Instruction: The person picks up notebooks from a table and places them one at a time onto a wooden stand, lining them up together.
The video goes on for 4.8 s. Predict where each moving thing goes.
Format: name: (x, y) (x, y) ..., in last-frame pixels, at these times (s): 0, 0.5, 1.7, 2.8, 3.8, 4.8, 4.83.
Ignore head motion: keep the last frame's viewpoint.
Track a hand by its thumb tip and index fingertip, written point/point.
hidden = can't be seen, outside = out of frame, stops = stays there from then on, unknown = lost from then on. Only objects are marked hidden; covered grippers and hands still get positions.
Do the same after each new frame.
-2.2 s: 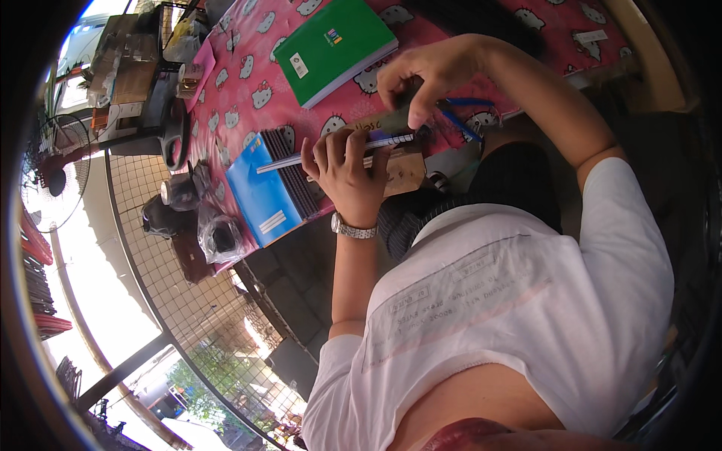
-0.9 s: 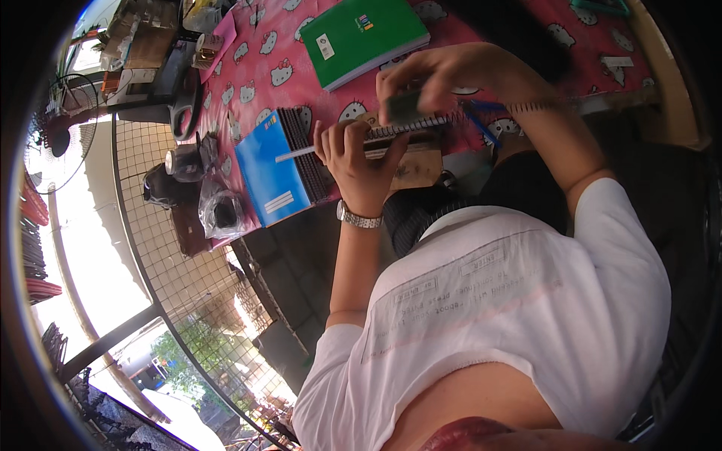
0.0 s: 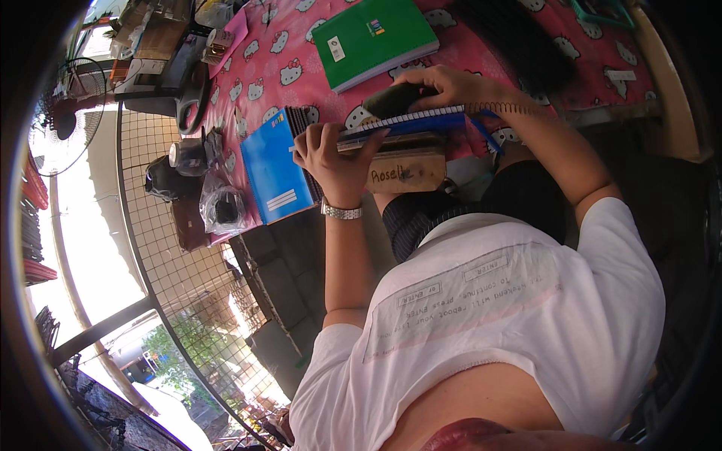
dark blue notebook: (379, 127) (378, 137) (373, 139) (382, 131) (389, 133) (408, 108) (406, 107)
dark green rubber pad: (391, 99) (393, 115) (413, 100) (356, 85) (331, 115) hidden hidden
blue-handled pliers: (485, 126) (485, 126) (485, 126) (485, 126) (485, 126) (355, 153) (352, 153)
black spiral coil: (449, 110) (454, 128) (459, 111) (432, 111) (420, 123) (401, 81) (399, 79)
left hand: (375, 133)/(342, 130) (374, 144)/(347, 136) (346, 143)/(341, 128) (330, 144)/(319, 131) (334, 144)/(322, 134) (325, 130)/(320, 120) (327, 128)/(321, 118)
right hand: (408, 114)/(391, 100) (423, 112)/(399, 107) (435, 100)/(417, 103) (393, 92)/(370, 88) (373, 110)/(350, 113) (372, 164)/(358, 129) (360, 168)/(344, 135)

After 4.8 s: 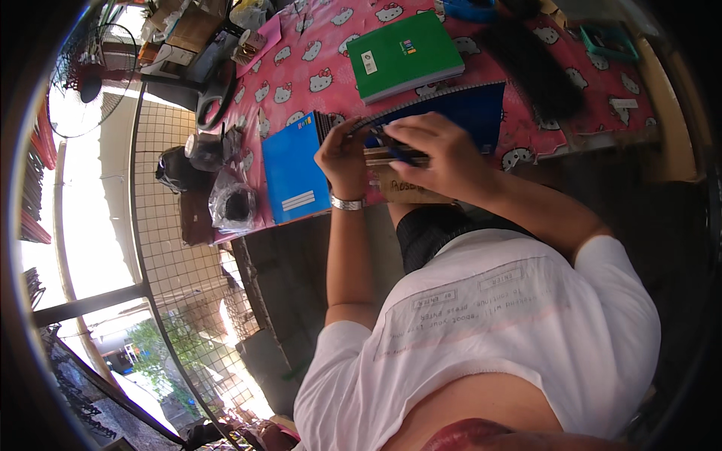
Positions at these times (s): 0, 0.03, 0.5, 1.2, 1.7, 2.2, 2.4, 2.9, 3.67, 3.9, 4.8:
dark blue notebook: (442, 116) (441, 115) (426, 119) (322, 143) stops
green notebook: (404, 54) (404, 54) (404, 54) (404, 54) (401, 55) (407, 51) (402, 42) (402, 40) (400, 37) (406, 34) (421, 129)
blue-handled pliers: (395, 148) (390, 148) (403, 176) (511, 138) stops
black spiral coil: (426, 99) (425, 98) (415, 108) (321, 158) (321, 158) hidden hidden hidden hidden hidden hidden
left hand: (357, 132)/(354, 121) (359, 131)/(356, 120) (338, 144)/(333, 130) (281, 130)/(270, 111) (290, 182)/(272, 170) (355, 101)/(342, 85) (408, 84)/(402, 67) (398, 69)/(392, 66) (395, 66)/(389, 62) (396, 65)/(390, 62) (366, 134)/(380, 123)
right hand: (406, 163)/(398, 128) (393, 167)/(383, 132) (398, 167)/(393, 148) (473, 89)/(468, 72) (434, 78)/(434, 68) (434, 71)/(436, 64) (427, 71)/(429, 65) (449, 65)/(451, 65) (427, 57)/(437, 37) (431, 56)/(438, 35) (446, 141)/(439, 122)

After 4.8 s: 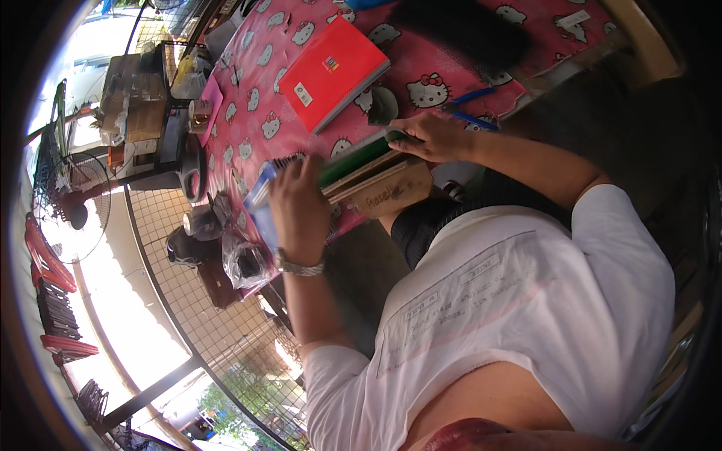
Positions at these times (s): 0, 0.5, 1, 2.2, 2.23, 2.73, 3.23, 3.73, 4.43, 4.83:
green notebook: (350, 160) (350, 166) (338, 168) (338, 173) (337, 173) (336, 174) (340, 177) stops
dark green rubber pad: (381, 105) (381, 105) (381, 105) (381, 105) (381, 105) (383, 107) (385, 118) (392, 129) (383, 137) (363, 141)
black spiral coil: hidden hidden hidden hidden hidden (432, 121) (436, 138) (441, 129) (439, 144) (417, 138)
left hand: (310, 179)/(318, 164) (380, 144)/(368, 136) (394, 127)/(375, 135) (394, 147)/(383, 130) (395, 147)/(383, 131) (397, 149)/(388, 135) (400, 163)/(382, 152) (385, 159)/(363, 153) (374, 170)/(349, 162) (358, 172)/(328, 171)
right hand: (392, 148)/(381, 130) (408, 50)/(410, 44) (409, 67)/(384, 64) (418, 136)/(396, 121) (418, 137)/(396, 123) (394, 96)/(379, 92) (415, 115)/(386, 113) (414, 117)/(397, 119) (396, 125)/(377, 128) (381, 135)/(358, 137)

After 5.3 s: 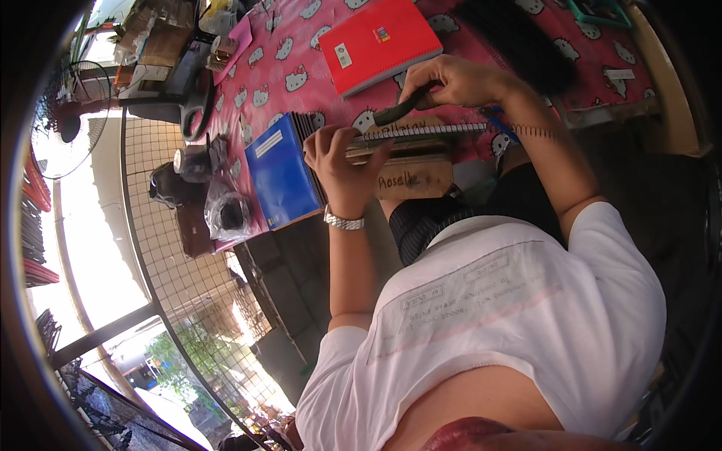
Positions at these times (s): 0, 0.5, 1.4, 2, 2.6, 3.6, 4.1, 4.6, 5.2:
green notebook: (390, 138) (398, 135) (397, 132) (400, 117) (401, 111) (278, 168) stops
red notebook: (379, 42) (379, 42) (379, 42) (379, 42) (379, 42) (373, 43) (368, 44) (369, 33) (366, 30)
dark green rubber pad: (400, 108) (374, 122) (389, 101) (439, 84) stops
blue-handled pliers: (500, 123) hidden hidden (528, 113) (359, 173) (492, 119) stops
black spiral coil: (453, 129) (443, 120) (414, 124) (402, 94) (392, 81) (304, 161) (304, 161) hidden hidden
left hand: (386, 147)/(359, 135) (350, 148)/(329, 143) (338, 149)/(323, 141) (324, 134)/(316, 130) (322, 141)/(321, 133) (260, 218)/(258, 217) (244, 195)/(242, 194) (380, 71)/(378, 62) (365, 62)/(363, 56)
right hand: (420, 112)/(403, 108) (398, 112)/(375, 108) (402, 100)/(386, 98) (511, 124)/(531, 88) (344, 171)/(340, 147) (411, 62)/(405, 50) (409, 63)/(411, 54) (410, 56)/(408, 50) (427, 47)/(428, 45)

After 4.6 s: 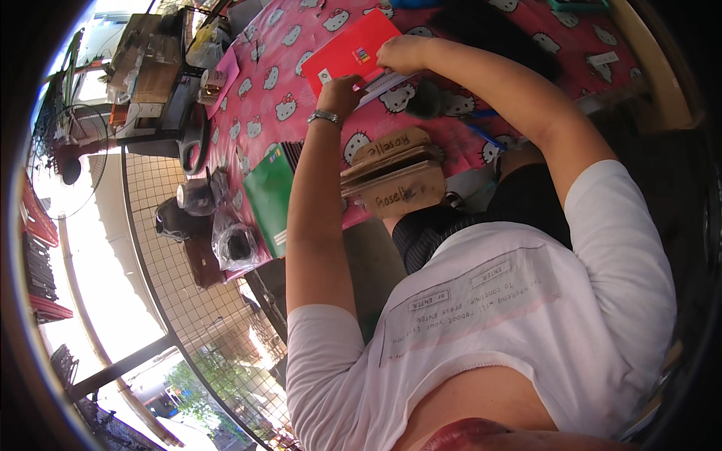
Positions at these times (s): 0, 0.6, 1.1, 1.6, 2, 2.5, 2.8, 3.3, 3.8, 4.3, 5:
red notebook: (351, 54) (347, 52) (345, 55) (347, 52) (344, 54) (340, 65) (380, 148) (367, 158) (363, 158) (363, 162) (361, 164)
black spiral coil: hidden hidden hidden hidden hidden hidden hidden hidden (468, 116) (465, 130) (462, 149)
left hand: (366, 92)/(363, 82) (350, 84)/(347, 78) (360, 89)/(360, 79) (369, 89)/(355, 80) (365, 91)/(354, 82) (276, 77)/(285, 63) (338, 174)/(346, 159) (412, 140)/(396, 134) (430, 123)/(408, 132) (425, 134)/(408, 135) (421, 148)/(416, 132)
right hand: (393, 73)/(391, 67) (409, 61)/(410, 59) (403, 46)/(403, 42) (408, 46)/(405, 43) (397, 52)/(397, 40) (386, 68)/(387, 59) (423, 151)/(414, 121) (440, 38)/(441, 32) (455, 105)/(438, 97) (459, 118)/(440, 119) (429, 119)/(411, 100)

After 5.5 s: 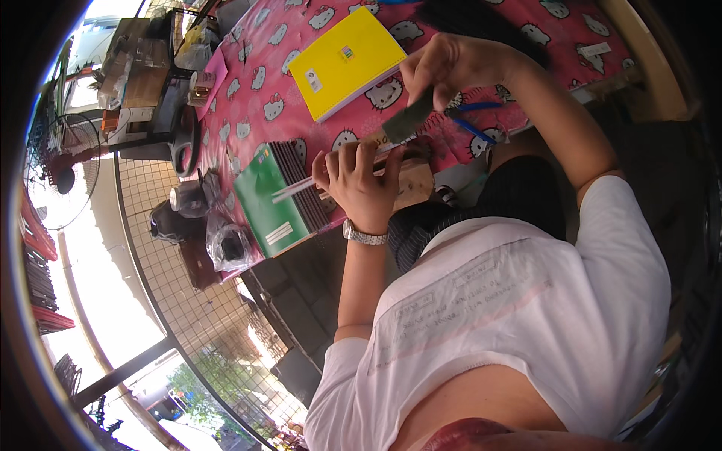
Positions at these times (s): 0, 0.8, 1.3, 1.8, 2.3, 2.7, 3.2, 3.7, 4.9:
red notebook: (344, 167) (347, 166) (348, 165) (346, 166) (348, 166) (347, 168) (354, 164) (366, 159) (367, 152)
dark green rubber pad: (408, 118) (405, 126) (409, 126) (417, 132) (387, 129) (377, 136) (356, 147) (342, 148) (359, 123)
black spiral coil: (444, 141) (447, 133) (453, 129) (448, 139) (440, 146) (433, 143) (407, 143) (393, 151) (387, 138)
left hand: (396, 148)/(375, 145) (396, 152)/(373, 143) (397, 155)/(367, 154) (393, 160)/(367, 155) (385, 163)/(365, 151) (386, 163)/(357, 154) (353, 170)/(328, 167) (326, 181)/(306, 176) (311, 177)/(298, 168)
right hand: (427, 112)/(403, 105) (415, 105)/(412, 108) (440, 119)/(410, 117) (443, 121)/(416, 118) (425, 124)/(405, 124) (417, 127)/(399, 129) (379, 137)/(362, 140) (365, 138)/(342, 140) (377, 119)/(368, 118)

